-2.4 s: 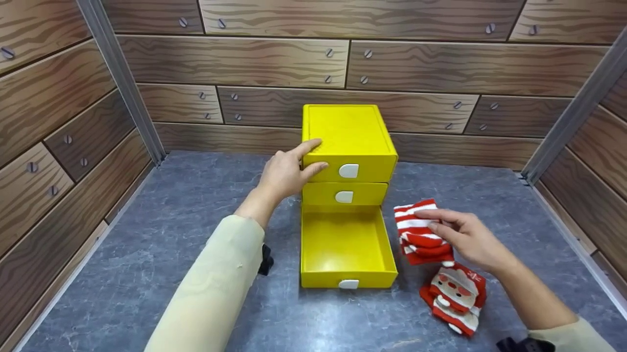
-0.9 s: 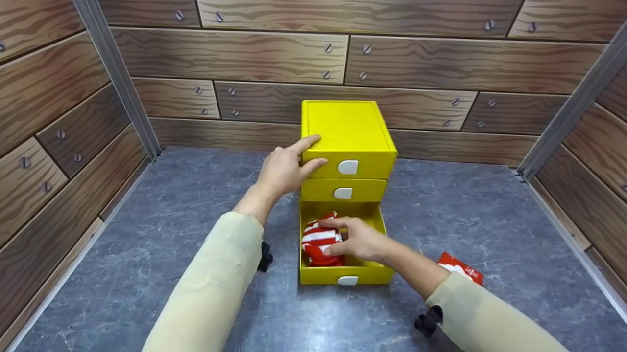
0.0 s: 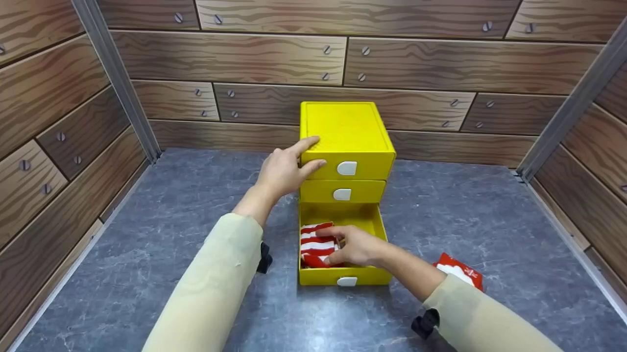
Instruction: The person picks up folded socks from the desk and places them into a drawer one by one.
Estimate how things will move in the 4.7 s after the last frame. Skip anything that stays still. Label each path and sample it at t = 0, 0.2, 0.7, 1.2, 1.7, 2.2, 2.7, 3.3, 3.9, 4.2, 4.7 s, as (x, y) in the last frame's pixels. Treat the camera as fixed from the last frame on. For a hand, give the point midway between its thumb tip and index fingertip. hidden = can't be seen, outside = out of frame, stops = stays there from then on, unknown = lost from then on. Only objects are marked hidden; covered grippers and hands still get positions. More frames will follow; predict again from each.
red Santa folded socks: (459, 275) (459, 275) (459, 275) (459, 275) (459, 275) (453, 289) (448, 283) (440, 271) (439, 267) (436, 257) (403, 240)
right hand: (328, 250) (332, 248) (390, 232) (450, 253) (466, 272) (462, 274) (457, 265) (453, 252) (449, 259) (445, 249) (411, 233)

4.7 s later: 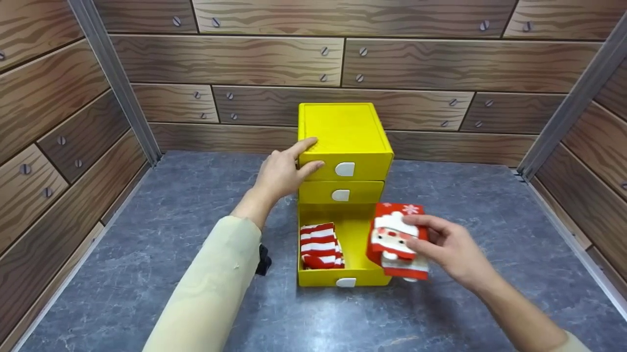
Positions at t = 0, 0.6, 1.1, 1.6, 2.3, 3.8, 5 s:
red Santa folded socks: (398, 241) (368, 236) (356, 240) stops
yellow drawer with white handle: (344, 250) (344, 250) (344, 250) (344, 250) (344, 250) (344, 249) (339, 217)
right hand: (410, 233) (379, 228) (368, 239) (370, 242) (375, 242) (355, 287) (348, 235)

